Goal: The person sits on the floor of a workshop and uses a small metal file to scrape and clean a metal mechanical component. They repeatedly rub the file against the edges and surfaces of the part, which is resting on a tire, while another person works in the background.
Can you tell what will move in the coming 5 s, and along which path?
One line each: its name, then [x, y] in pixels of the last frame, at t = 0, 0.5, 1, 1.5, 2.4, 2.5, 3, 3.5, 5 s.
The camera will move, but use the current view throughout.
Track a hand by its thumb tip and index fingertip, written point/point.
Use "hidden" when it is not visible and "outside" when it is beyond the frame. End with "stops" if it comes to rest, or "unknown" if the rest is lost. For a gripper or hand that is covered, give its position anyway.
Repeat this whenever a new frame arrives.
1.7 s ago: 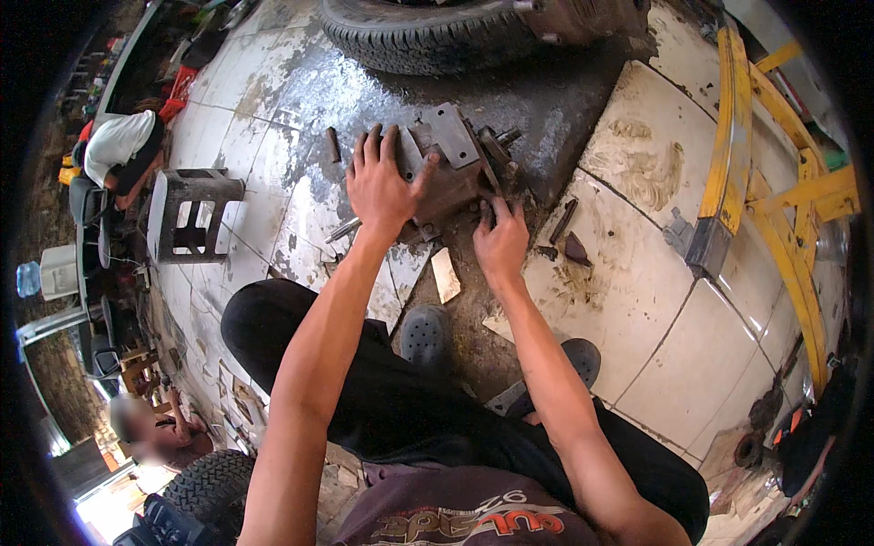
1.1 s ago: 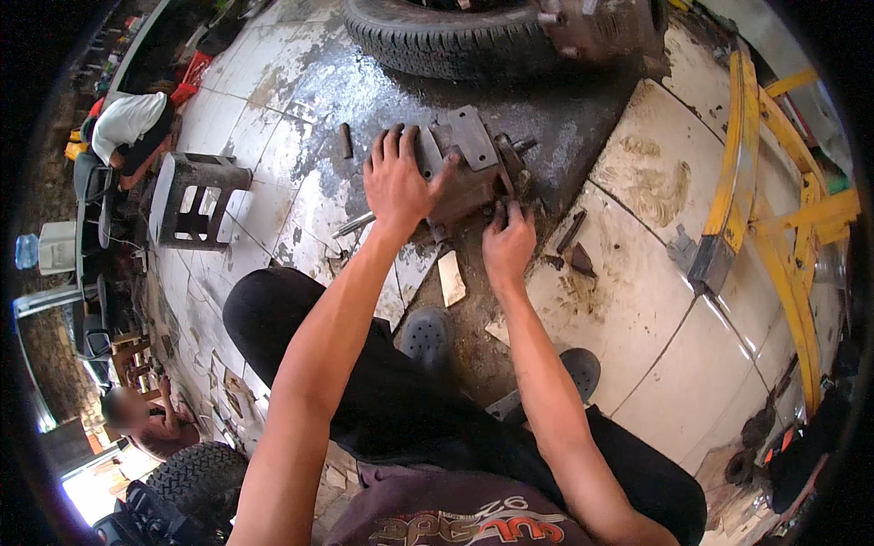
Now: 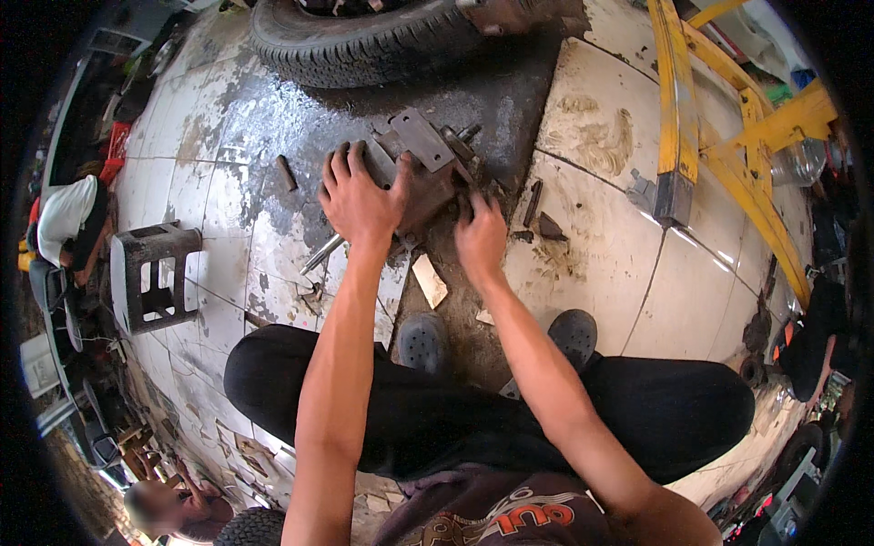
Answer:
small metal file: [466, 195] [463, 192] [464, 194] [465, 192] [462, 204] [465, 191] [487, 222] [470, 210] [456, 211]
right hand: [462, 217]/[469, 194] [464, 213]/[469, 193] [463, 210]/[469, 194] [461, 212]/[467, 191] [463, 215]/[468, 198] [464, 205]/[470, 188] [473, 220]/[480, 212] [463, 206]/[468, 195] [454, 216]/[457, 207]

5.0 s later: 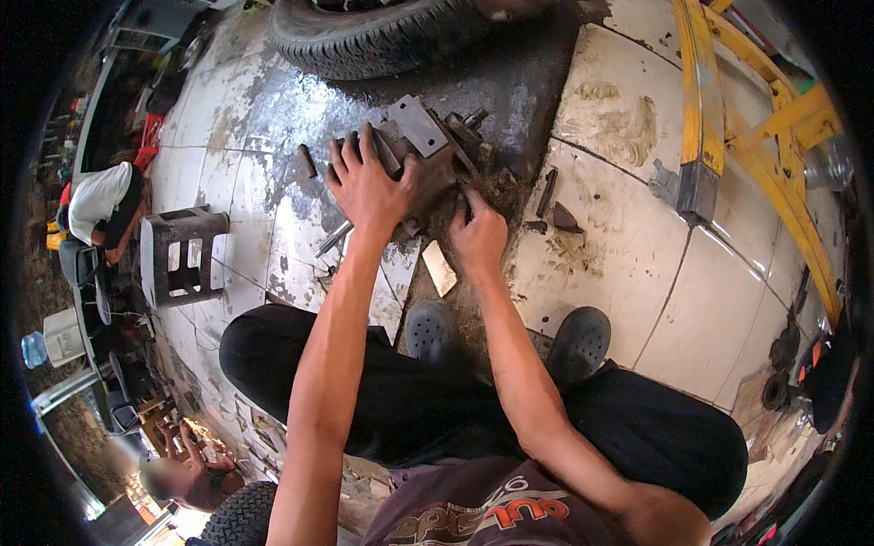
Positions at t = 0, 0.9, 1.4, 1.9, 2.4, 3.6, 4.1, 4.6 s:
small metal file: [463, 195] [467, 174] [466, 186] [469, 188] [465, 187] hidden hidden hidden
left hand: [411, 157]/[363, 124] [415, 155]/[366, 122] [415, 156]/[366, 122] [413, 151]/[365, 122] [407, 150]/[362, 123] [456, 226]/[449, 166] [487, 221]/[454, 170] [442, 241]/[412, 248]
right hand: [461, 200]/[464, 191] [467, 201]/[469, 175] [468, 217]/[469, 172] [471, 216]/[469, 173] [464, 221]/[467, 172] [520, 208]/[537, 173] [549, 198]/[574, 181] [521, 192]/[524, 193]

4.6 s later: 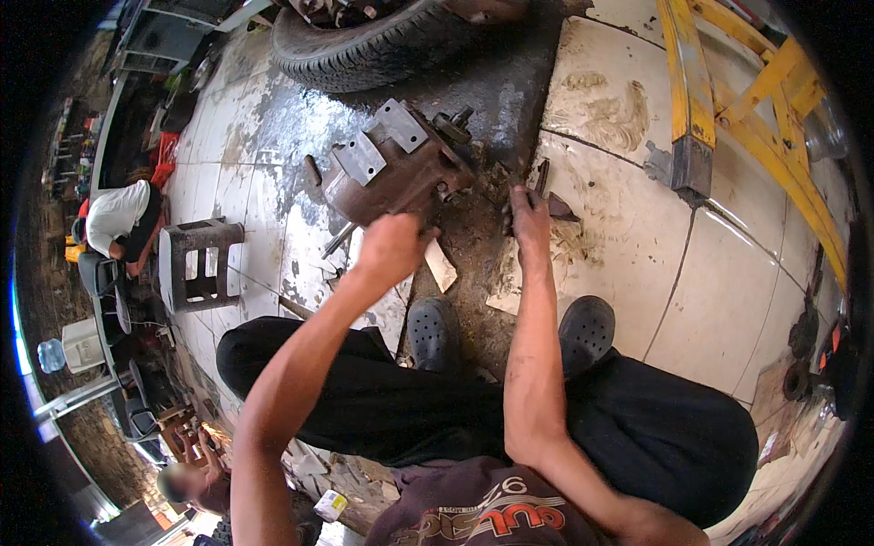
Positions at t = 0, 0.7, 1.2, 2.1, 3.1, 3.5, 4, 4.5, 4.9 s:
rusty metal gearbox housing: [393, 167] [409, 172] [415, 171] [416, 169] [407, 172] [411, 172] stops
left hand: [436, 236]/[408, 244] [399, 151]/[356, 121] [401, 127]/[371, 117] stops
right hand: [514, 187]/[520, 189] [459, 191]/[464, 189] [475, 195]/[479, 176] [475, 185]/[478, 176] [467, 197]/[473, 173] [476, 195]/[477, 176] stops

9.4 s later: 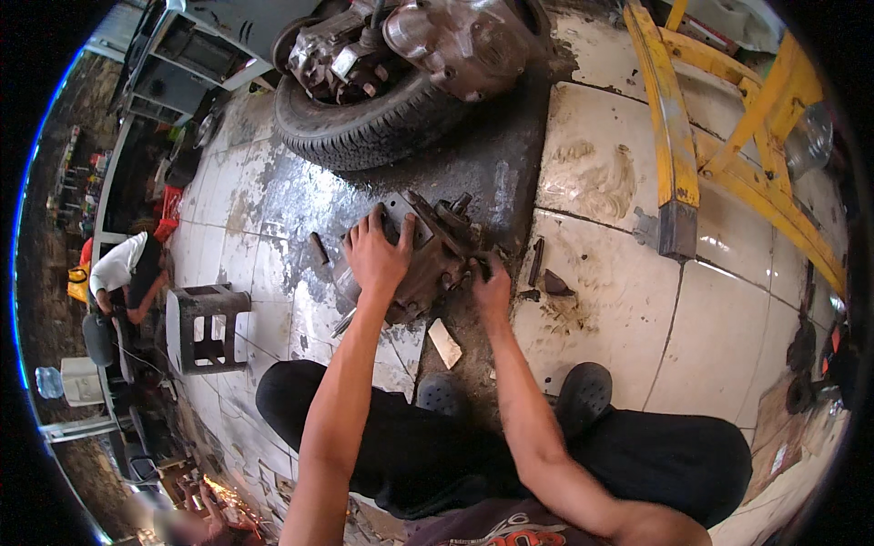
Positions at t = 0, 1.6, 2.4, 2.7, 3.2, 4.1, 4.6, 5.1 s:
rusty metal gearbox housing: [415, 258] [434, 247] [418, 255] stops
small metal file: [483, 268] [506, 259] [488, 264] stops

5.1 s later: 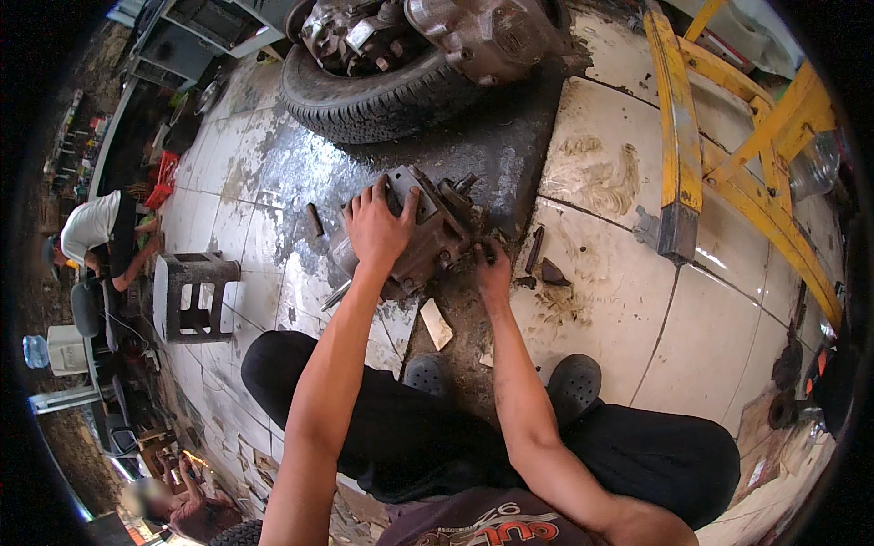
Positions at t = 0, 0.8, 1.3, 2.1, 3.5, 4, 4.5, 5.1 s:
small metal file: [488, 251] [483, 251] [482, 250] [480, 253] [481, 252] [478, 253] [478, 252] [472, 267]
right hand: [476, 243]/[480, 238] [469, 241]/[473, 235] [471, 239]/[472, 232] [472, 243]/[474, 234] [472, 242]/[473, 238] [468, 241]/[470, 238] [470, 241]/[475, 234] [465, 261]/[473, 243]

